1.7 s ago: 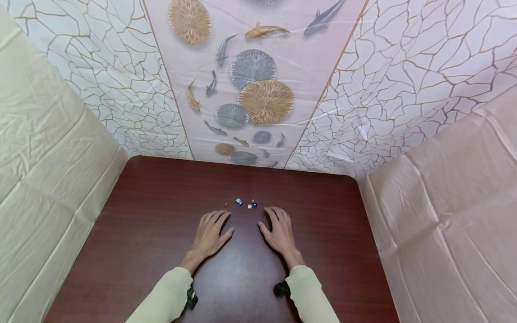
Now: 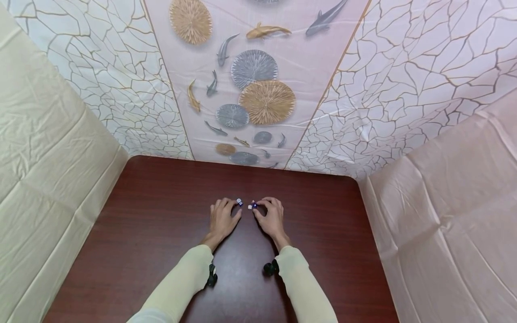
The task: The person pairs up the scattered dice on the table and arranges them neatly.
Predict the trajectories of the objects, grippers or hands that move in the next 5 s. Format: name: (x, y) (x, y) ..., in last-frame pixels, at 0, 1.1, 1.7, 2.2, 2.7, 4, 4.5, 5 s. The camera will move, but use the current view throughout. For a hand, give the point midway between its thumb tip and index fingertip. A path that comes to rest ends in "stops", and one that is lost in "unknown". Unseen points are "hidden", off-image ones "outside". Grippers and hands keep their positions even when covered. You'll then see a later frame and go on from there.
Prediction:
dark blue die: (254, 205) (256, 206) (258, 215) (256, 226) (249, 237) stops
blue die: (240, 205) (240, 203) (241, 204) (240, 204) (240, 204) (240, 206) (240, 217) (240, 233)
left hand: (245, 206) (246, 204) (246, 204) (246, 204) (245, 204) (245, 206) (246, 216) (246, 233)
right hand: (260, 206) (262, 206) (264, 215) (261, 226) (254, 237) stops

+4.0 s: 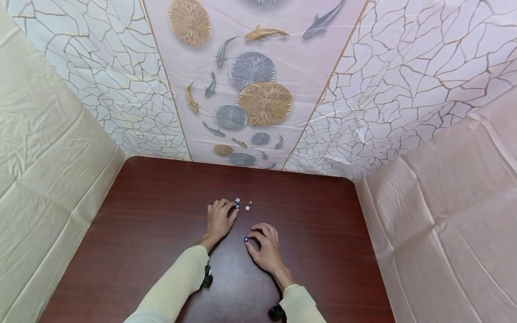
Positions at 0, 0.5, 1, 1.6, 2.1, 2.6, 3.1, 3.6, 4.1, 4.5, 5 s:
blue die: (238, 207) (237, 218) (238, 234) (242, 240) stops
left hand: (243, 206) (244, 217) (244, 234) (247, 239) stops
right hand: (252, 239) (253, 239) (252, 239) (252, 239) (252, 239) (252, 239) (258, 232) (259, 219) (255, 211) (253, 208) (253, 207)

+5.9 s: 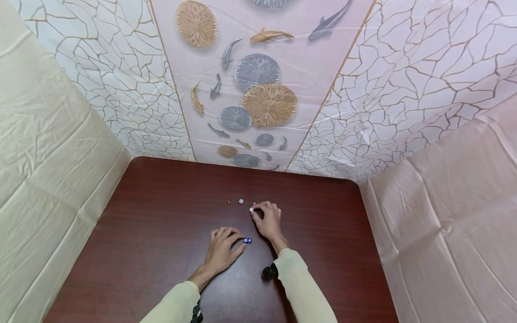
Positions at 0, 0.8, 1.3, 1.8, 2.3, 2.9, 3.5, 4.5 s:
white die: (251, 209) (252, 222) (252, 231) stops
left hand: (251, 241) (251, 240) (252, 240) (252, 240) (251, 240) (251, 240) (246, 233) (243, 207)
right hand: (257, 209) (257, 222) (257, 231) stops

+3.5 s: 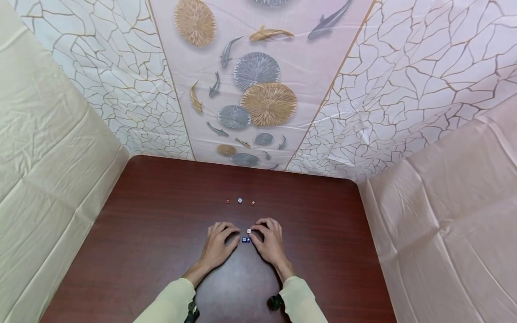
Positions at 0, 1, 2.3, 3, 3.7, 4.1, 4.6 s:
grayish white die: (240, 200) (240, 200) (240, 200) (240, 201) (243, 210) (241, 220) (243, 229)
left hand: (245, 232) (242, 207) (246, 200) (246, 202) (248, 211) (247, 221) (248, 229)

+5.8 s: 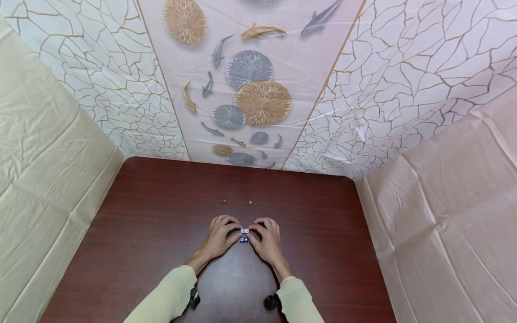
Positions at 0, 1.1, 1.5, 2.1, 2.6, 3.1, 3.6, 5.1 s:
right hand: (253, 231) (253, 231) (253, 231) (257, 228) (261, 215) (258, 206) (255, 203) (255, 211)

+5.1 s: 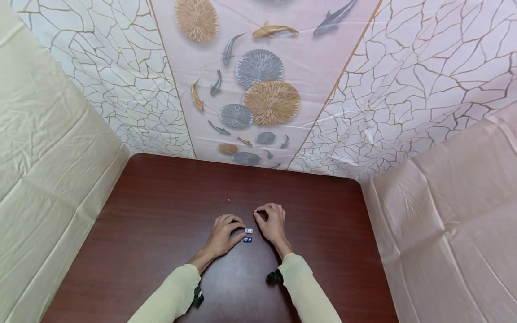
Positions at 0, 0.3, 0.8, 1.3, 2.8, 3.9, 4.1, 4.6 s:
small red die: (255, 212) (254, 217) (253, 221) stops
left hand: (251, 230) (251, 230) (251, 230) (251, 230) (246, 223) (235, 199) stops
right hand: (260, 211) (259, 217) (257, 221) stops

